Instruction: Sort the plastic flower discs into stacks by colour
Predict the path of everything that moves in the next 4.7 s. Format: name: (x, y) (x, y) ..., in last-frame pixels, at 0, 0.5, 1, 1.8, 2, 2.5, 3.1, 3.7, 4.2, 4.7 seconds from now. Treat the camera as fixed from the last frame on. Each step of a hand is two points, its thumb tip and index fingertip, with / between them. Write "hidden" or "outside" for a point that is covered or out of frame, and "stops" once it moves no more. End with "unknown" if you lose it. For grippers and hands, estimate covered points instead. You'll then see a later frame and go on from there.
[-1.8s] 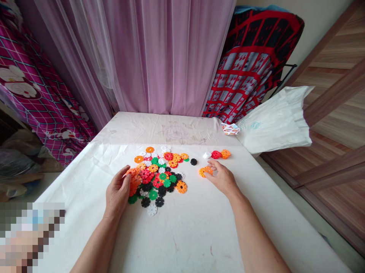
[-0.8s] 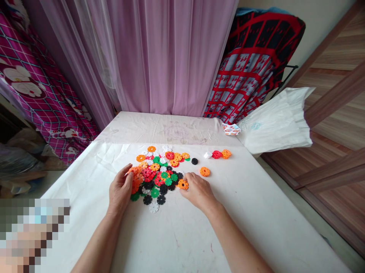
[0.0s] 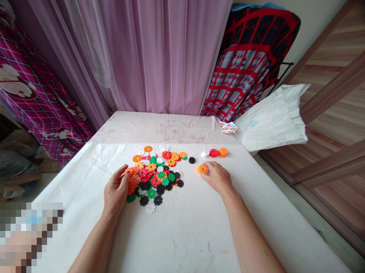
orange flower disc: (182, 155) (182, 155) (182, 155) (205, 162) (205, 166) (202, 168) hidden hidden hidden hidden
orange flower disc: (175, 156) (175, 156) (175, 156) (175, 156) (175, 156) (175, 156) (174, 155) (193, 156) (203, 166) hidden
right hand: (203, 171)/(202, 166) (193, 160)/(189, 157) (182, 158)/(180, 150) (205, 165)/(204, 156) (206, 171)/(204, 163) (204, 170)/(202, 163) (176, 159)/(171, 153) (193, 160)/(190, 155) (203, 170)/(200, 163) (191, 162)/(185, 160)

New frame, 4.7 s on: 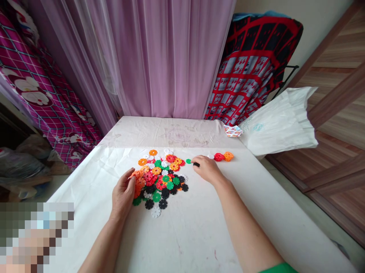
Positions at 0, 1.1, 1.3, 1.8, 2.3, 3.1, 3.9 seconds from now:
orange flower disc: (174, 165) (209, 171) (207, 172) (207, 173) hidden hidden hidden
orange flower disc: hidden (174, 166) (174, 166) (174, 166) (196, 164) (207, 173) (207, 173)
right hand: (195, 166)/(190, 164) (210, 175)/(206, 170) (209, 173)/(206, 168) (173, 170)/(172, 165) (195, 168)/(192, 160) (210, 169)/(206, 162) (182, 167)/(179, 161)

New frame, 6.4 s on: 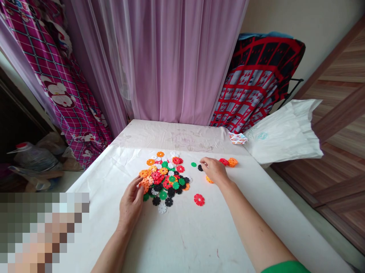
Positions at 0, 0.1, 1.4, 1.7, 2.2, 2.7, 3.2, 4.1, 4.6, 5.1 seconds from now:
green flower disc: (182, 181) (182, 181) (193, 163) (193, 164) (193, 164) hidden hidden hidden hidden hidden
green flower disc: (176, 185) (176, 185) (176, 185) (177, 184) (183, 179) (194, 163) (193, 164) hidden hidden hidden
green flower disc: (172, 179) (172, 179) (172, 179) (172, 179) (172, 179) (172, 179) (172, 179) (195, 162) stops
right hand: (203, 165)/(198, 164) (194, 170)/(190, 169) (193, 163)/(192, 161) (177, 186)/(179, 181) (183, 180)/(182, 176) (196, 164)/(192, 160) (176, 176)/(175, 175) (196, 164)/(194, 159) (174, 183)/(173, 177) (175, 185)/(175, 180)

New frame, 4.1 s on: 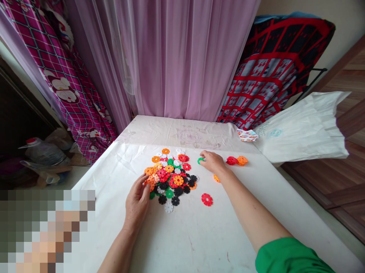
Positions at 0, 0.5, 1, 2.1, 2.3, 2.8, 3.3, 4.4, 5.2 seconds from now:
stack of orange flower discs: (217, 178) (217, 178) (217, 178) (217, 178) (217, 178) (217, 178) (217, 178) (217, 178) (243, 171)
orange flower disc: (178, 180) (178, 180) (179, 179) (223, 172) (221, 175) (221, 175) (221, 175) hidden hidden
orange flower disc: hidden hidden hidden (149, 185) (149, 185) (149, 187) (170, 195) (219, 173) (241, 170)
left hand: (149, 184)/(149, 177) (149, 184)/(149, 177) (149, 184)/(149, 177) (142, 182)/(141, 175) (136, 183)/(135, 174) (152, 191)/(149, 183) (166, 195)/(165, 193) (154, 186)/(153, 182) (154, 187)/(152, 182)
right hand: (203, 161)/(200, 157) (180, 182)/(179, 176) (181, 183)/(181, 178) (221, 176)/(221, 170) (222, 175)/(222, 170) (202, 180)/(198, 180) (176, 199)/(173, 198) (225, 174)/(227, 169) (237, 173)/(245, 164)

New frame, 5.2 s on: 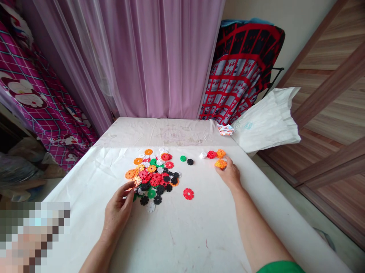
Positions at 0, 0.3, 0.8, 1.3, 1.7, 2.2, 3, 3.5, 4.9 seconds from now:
stack of orange flower discs: (221, 164) (227, 161) stops
red flower disc: (188, 193) (188, 193) (188, 193) (188, 193) (188, 193) (189, 193) (189, 175) stops
orange flower disc: (221, 162) (227, 160) stops
black flower disc: hidden hidden hidden hidden hidden hidden hidden (177, 187) (190, 162)
left hand: (134, 189)/(134, 185) (135, 189)/(133, 184) (134, 189)/(133, 184) (127, 188)/(129, 184) (140, 194)/(135, 180) (134, 193)/(137, 182) (157, 204)/(155, 185) (138, 201)/(144, 193) (118, 181)/(118, 173)
right hand: (217, 166)/(224, 157) (223, 163)/(231, 155) (223, 160)/(230, 159) (224, 160)/(232, 157) (211, 174)/(208, 173) (190, 194)/(189, 191) (166, 192)/(161, 182) (183, 192)/(177, 186) (191, 163)/(193, 162)

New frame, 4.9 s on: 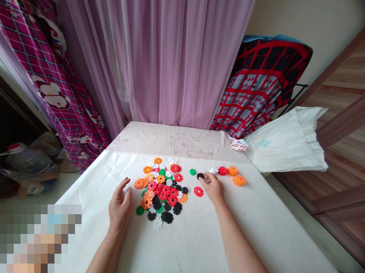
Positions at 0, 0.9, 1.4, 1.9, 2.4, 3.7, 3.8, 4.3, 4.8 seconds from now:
black flower disc: (185, 190) (185, 190) (197, 182) (200, 175) (200, 176) hidden hidden hidden hidden
black flower disc: (177, 207) (177, 207) (177, 207) (177, 207) (178, 207) (201, 175) stops
black flower disc: (176, 210) (176, 210) (176, 210) (176, 210) (176, 210) (176, 210) (176, 210) (178, 209) (199, 182)
right hand: (200, 178)/(202, 176) (187, 192)/(183, 188) (198, 184)/(199, 178) (202, 177)/(203, 173) (180, 211)/(180, 206) (201, 176)/(202, 172) (201, 176)/(202, 172) (183, 211)/(182, 208) (197, 189)/(198, 184)

